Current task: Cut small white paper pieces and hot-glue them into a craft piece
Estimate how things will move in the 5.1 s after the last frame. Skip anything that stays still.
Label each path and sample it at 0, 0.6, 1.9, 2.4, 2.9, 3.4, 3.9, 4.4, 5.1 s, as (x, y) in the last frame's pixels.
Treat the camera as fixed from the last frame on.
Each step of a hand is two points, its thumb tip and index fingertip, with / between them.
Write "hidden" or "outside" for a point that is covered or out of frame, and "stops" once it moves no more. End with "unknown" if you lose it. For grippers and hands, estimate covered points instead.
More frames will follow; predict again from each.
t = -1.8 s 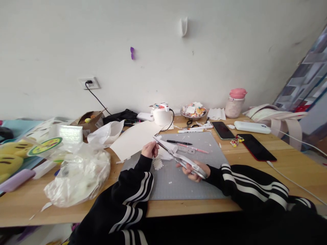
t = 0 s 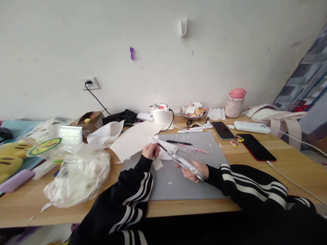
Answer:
right hand: (183, 176)/(177, 168) (182, 169)/(177, 168) (181, 166)/(178, 168) (182, 171)/(177, 168) (183, 168)/(177, 167) (181, 166)/(177, 167) (181, 172)/(177, 168) (181, 164)/(177, 167) (183, 170)/(177, 167)

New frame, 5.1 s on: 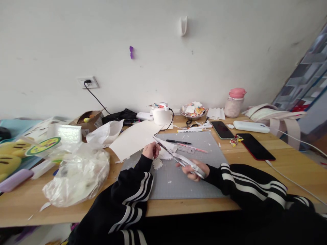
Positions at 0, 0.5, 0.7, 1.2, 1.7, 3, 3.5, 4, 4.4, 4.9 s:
right hand: (184, 170)/(177, 167) (183, 169)/(177, 167) (184, 174)/(177, 167) (183, 171)/(177, 167) (182, 173)/(177, 167) (180, 162)/(177, 167) (183, 176)/(178, 168) (183, 167)/(178, 166) (183, 178)/(178, 168) (182, 174)/(178, 168)

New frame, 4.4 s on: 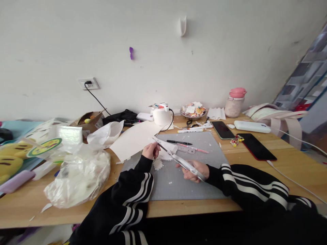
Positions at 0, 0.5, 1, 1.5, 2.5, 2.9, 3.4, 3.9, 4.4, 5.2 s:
right hand: (183, 178)/(178, 168) (182, 174)/(178, 168) (182, 167)/(178, 167) (183, 176)/(177, 168) (183, 167)/(178, 168) (183, 176)/(177, 168) (182, 175)/(178, 168) (181, 167)/(178, 168) (184, 176)/(178, 168) (182, 177)/(177, 169)

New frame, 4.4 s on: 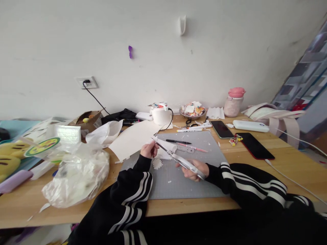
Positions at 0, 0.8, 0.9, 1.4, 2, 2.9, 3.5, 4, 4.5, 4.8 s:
right hand: (183, 176)/(177, 168) (182, 177)/(177, 169) (181, 174)/(177, 168) (181, 169)/(177, 168) (183, 176)/(177, 167) (182, 176)/(178, 168) (181, 168)/(177, 167) (183, 172)/(177, 168) (183, 176)/(177, 168) (182, 168)/(177, 168)

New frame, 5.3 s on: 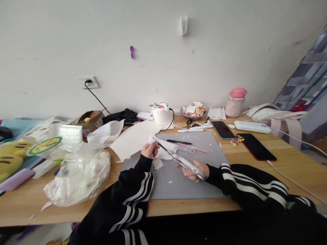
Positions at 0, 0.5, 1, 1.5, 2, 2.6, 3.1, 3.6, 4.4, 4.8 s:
right hand: (184, 176)/(177, 167) (181, 166)/(176, 167) (183, 172)/(177, 167) (180, 165)/(176, 167) (183, 172)/(177, 167) (182, 167)/(177, 167) (183, 172)/(177, 167) (182, 169)/(177, 167) (184, 173)/(177, 167) (183, 173)/(177, 167)

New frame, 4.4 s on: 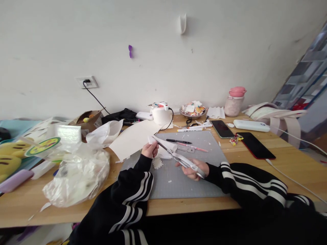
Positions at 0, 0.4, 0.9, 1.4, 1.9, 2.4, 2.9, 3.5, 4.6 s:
white-handled scissors: (180, 158) (179, 159) (180, 157) (180, 157) (182, 153) (185, 152) (186, 146) stops
small white paper piece: (151, 140) (151, 140) (150, 140) (151, 139) (147, 140) (158, 146) (174, 158) (180, 166) (178, 162)
jagged-edged white paper cutout: (157, 163) (157, 163) (157, 163) (157, 163) (157, 163) (157, 163) (158, 162) (158, 162) (175, 156)
left hand: (158, 140)/(157, 148) (156, 139)/(156, 148) (157, 141)/(157, 147) (157, 141)/(158, 148) (153, 141)/(153, 148) (161, 149)/(161, 158) (176, 162)/(177, 169) (158, 165)/(156, 157) (180, 159)/(173, 159)
right hand: (184, 172)/(177, 167) (183, 172)/(177, 167) (179, 163)/(177, 166) (183, 173)/(177, 167) (182, 159)/(178, 161) (190, 156)/(190, 154) (179, 160)/(180, 156) (183, 169)/(186, 169) (180, 157)/(183, 160)

